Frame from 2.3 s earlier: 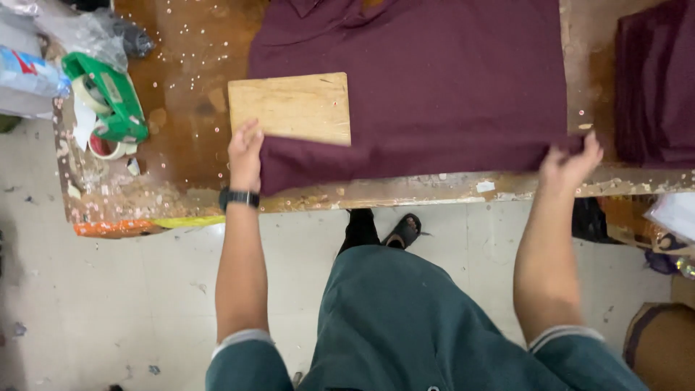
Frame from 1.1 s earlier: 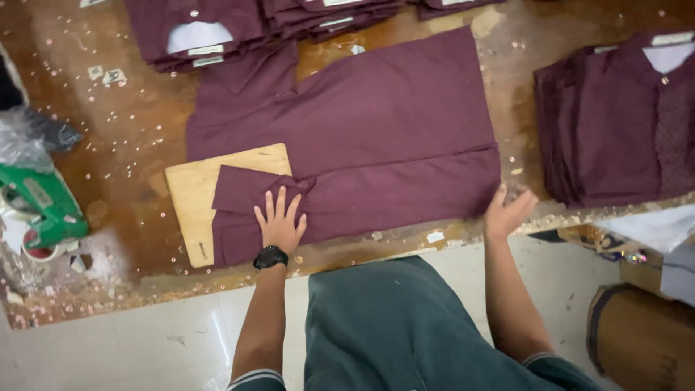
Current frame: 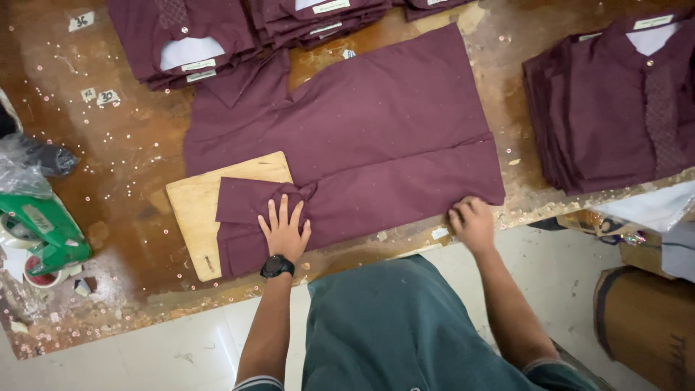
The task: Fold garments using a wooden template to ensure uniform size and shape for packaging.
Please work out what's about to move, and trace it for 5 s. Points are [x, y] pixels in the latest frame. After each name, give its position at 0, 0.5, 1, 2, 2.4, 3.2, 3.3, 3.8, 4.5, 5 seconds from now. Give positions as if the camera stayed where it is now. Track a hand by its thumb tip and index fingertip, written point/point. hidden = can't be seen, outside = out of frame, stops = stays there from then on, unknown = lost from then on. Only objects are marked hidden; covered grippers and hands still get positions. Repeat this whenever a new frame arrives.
maroon shirt: [347, 154] [335, 145] [331, 133] [333, 192] [336, 192] [336, 184] [337, 187] [336, 191] [312, 205] [303, 205]
left hand: [306, 223]/[301, 202] [304, 219]/[297, 199] [197, 105]/[166, 97] [268, 189]/[257, 171] [300, 210]/[291, 188] [435, 196]/[436, 170] [453, 182]/[455, 158] [495, 209]/[494, 177] [380, 222]/[375, 221] [411, 224]/[394, 208]
right hand: [451, 210]/[455, 207] [453, 145]/[456, 141] [404, 49]/[401, 17] [382, 186]/[380, 168] [381, 200]/[385, 179] [482, 114]/[486, 93] [473, 117]/[473, 94] [471, 113]/[475, 97] [422, 163]/[401, 166] [406, 174]/[398, 175]

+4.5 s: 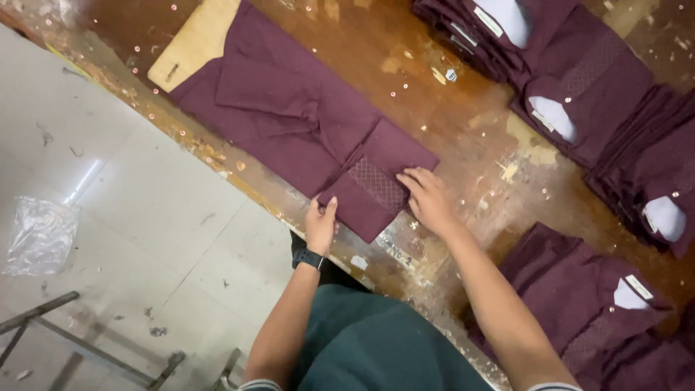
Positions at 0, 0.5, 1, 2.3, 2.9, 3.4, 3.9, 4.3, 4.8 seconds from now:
maroon shirt: [304, 125] [297, 119] [237, 62] [226, 73] [232, 73] [188, 47] [210, 48] [238, 64] [253, 115]
wooden folding board: [195, 43] [195, 43] [195, 43] [272, 153] [281, 151] [305, 163] [387, 236] [427, 158] [427, 158]
left hand: [334, 199]/[330, 195] [351, 228]/[355, 202] [180, 88]/[187, 101] [184, 150]/[181, 139] [194, 141]/[191, 139] [203, 69]/[210, 63] [179, 68]/[190, 56] [197, 113]/[185, 113] [206, 130]/[197, 129]
right hand: [412, 195]/[398, 177] [391, 190]/[385, 183] [178, 21]/[188, 21] [317, 103]/[309, 85] [319, 125]/[329, 114] [291, 167]/[286, 170] [358, 284]/[365, 284] [324, 108]/[336, 98] [297, 156]/[302, 157]

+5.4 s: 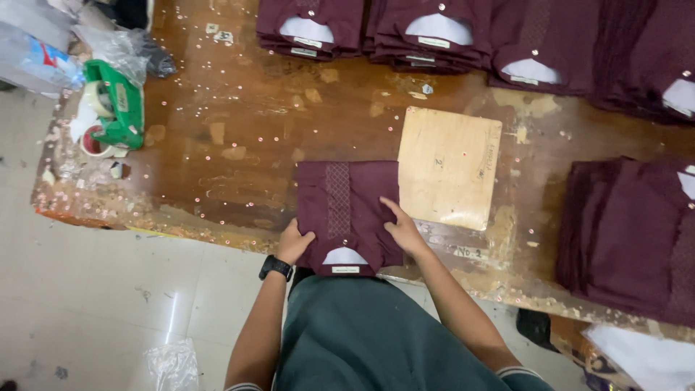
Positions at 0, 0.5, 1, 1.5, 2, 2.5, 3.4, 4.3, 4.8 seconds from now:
maroon shirt: [347, 215] [387, 161] outside outside outside outside outside stops
left hand: [314, 234]/[306, 222] [351, 156]/[355, 129] outside outside outside outside [421, 210]/[424, 194] [291, 385]/[272, 378] outside
right hand: [387, 224]/[381, 195] [432, 161]/[423, 131] outside [489, 9]/outside outside outside [431, 204]/[440, 182] [315, 311]/[310, 288] outside

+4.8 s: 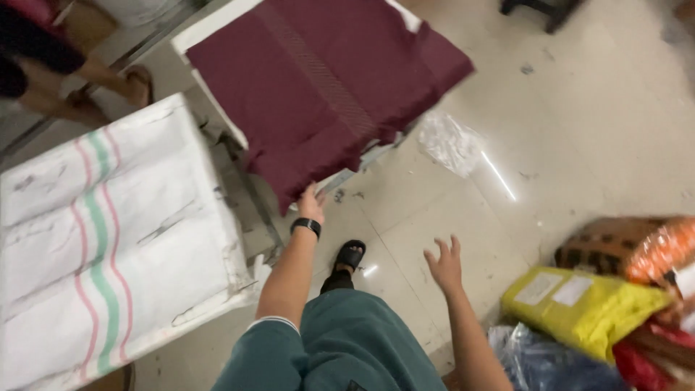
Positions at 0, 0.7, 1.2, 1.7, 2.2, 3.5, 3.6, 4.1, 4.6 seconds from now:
maroon shirt: [320, 87] [326, 93] [408, 135] [561, 373] outside outside outside outside outside
left hand: [316, 183]/[309, 192] [306, 211]/[301, 203] [367, 174]/[355, 162] [552, 279]/[538, 257] outside outside outside outside outside
right hand: [427, 252]/[439, 241] [425, 112]/[416, 116] [532, 240]/[551, 234] outside outside outside outside outside outside

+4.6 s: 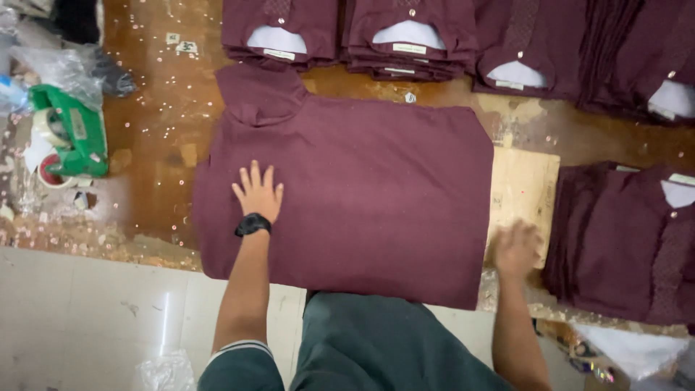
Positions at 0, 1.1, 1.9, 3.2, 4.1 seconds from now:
wooden folding board: [521, 206] [516, 131] [224, 204] [231, 195] [227, 194]
maroon shirt: [347, 195] [325, 208] [318, 201] [354, 192] [343, 184]
left hand: [282, 188]/[275, 171] [231, 247]/[222, 231] [172, 227]/[156, 211] [283, 181]/[279, 164] [280, 181]/[276, 164]
right hand: [501, 233]/[516, 222] [524, 162]/[536, 162] [263, 181]/[263, 168] [458, 115]/[456, 115] [357, 101]/[359, 100]

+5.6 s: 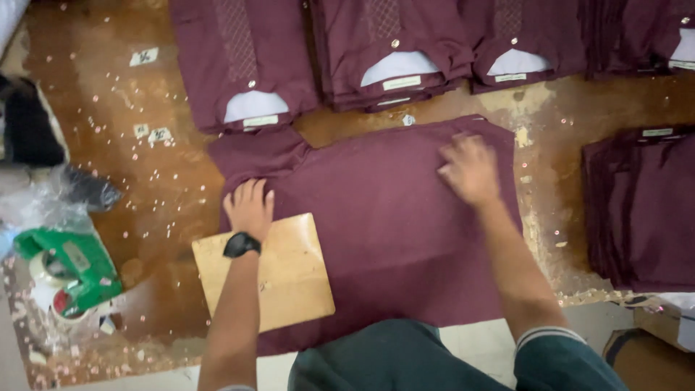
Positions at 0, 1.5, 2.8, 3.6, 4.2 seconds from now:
wooden folding board: [266, 275] [266, 278] [268, 257] stops
maroon shirt: [380, 228] [386, 225] [386, 225] [386, 270] [392, 240]
left hand: [272, 193]/[264, 181] [288, 299]/[278, 280] [268, 372]/[258, 369] outside [252, 347]/[247, 329]
right hand: [451, 161]/[455, 151] [502, 269]/[521, 256] [459, 333]/[464, 324] [495, 359]/[483, 347] [550, 305]/[548, 297]

